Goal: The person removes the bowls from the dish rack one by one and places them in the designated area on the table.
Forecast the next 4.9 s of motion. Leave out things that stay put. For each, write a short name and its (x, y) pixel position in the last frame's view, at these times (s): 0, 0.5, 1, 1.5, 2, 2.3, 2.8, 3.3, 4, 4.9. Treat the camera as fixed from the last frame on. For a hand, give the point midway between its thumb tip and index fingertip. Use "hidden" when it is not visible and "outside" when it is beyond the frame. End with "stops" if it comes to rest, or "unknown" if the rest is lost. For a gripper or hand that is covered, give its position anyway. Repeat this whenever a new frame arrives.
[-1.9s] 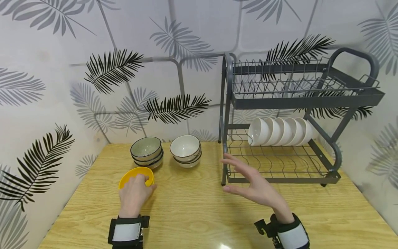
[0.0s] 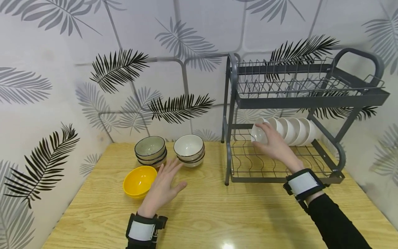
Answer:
right hand: (251, 132) (252, 125) (249, 125) (253, 124) (253, 123) (253, 122) (248, 120) (247, 117) (253, 114) (262, 121)

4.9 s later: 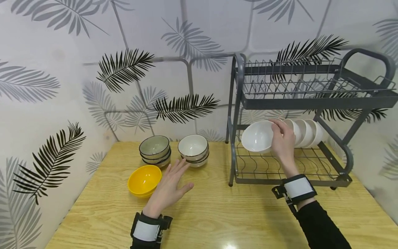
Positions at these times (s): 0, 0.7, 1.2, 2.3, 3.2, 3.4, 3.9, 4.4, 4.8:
white bowl: (259, 137) (240, 169) (231, 183) (213, 181) (197, 181) stops
right hand: (268, 122) (245, 147) (231, 159) (236, 162) (236, 163) (237, 163) (236, 164) (237, 163) (242, 158)

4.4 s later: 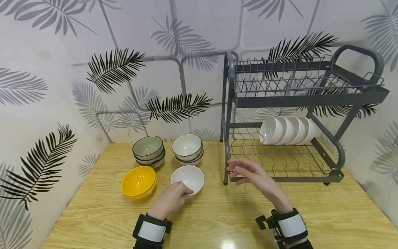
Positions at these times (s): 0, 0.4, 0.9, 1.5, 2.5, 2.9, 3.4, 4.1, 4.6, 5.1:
left hand: (196, 190) (195, 189) (202, 179) stops
right hand: (230, 162) (235, 157) (252, 143) (263, 129) (263, 118) (258, 124) (258, 130) (257, 131) (257, 129) (259, 124)

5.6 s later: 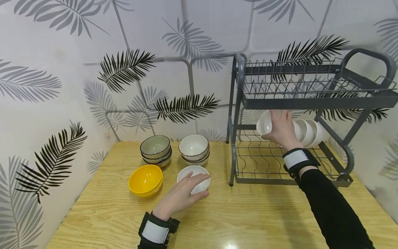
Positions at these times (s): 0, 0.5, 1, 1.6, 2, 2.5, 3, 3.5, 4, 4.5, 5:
white bowl: (268, 124) (262, 126) (255, 139) (250, 156) (242, 167) (234, 174) (228, 179) (221, 180) (211, 177) (206, 180) (201, 177)
left hand: (210, 179) (210, 179) (211, 178) (212, 176) (216, 175) (223, 186) (223, 192) (218, 193) (213, 189) (211, 191) (206, 189)
right hand: (261, 121) (259, 124) (252, 134) (247, 149) (239, 159) (230, 167) (225, 170) (225, 172) (229, 168) stops

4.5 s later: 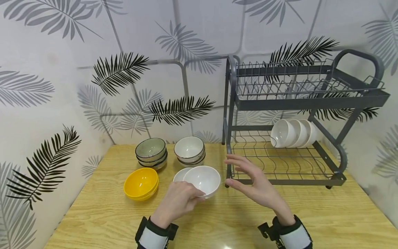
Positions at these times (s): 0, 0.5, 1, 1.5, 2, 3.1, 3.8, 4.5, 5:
white bowl: (201, 182) (196, 179) (191, 180) stops
left hand: (206, 193) (202, 191) (198, 189) (197, 190) (196, 190) (198, 188) (200, 183) stops
right hand: (224, 168) (224, 167) (224, 169) (224, 169) (223, 169) (239, 159) (267, 140) (270, 138) (271, 134)

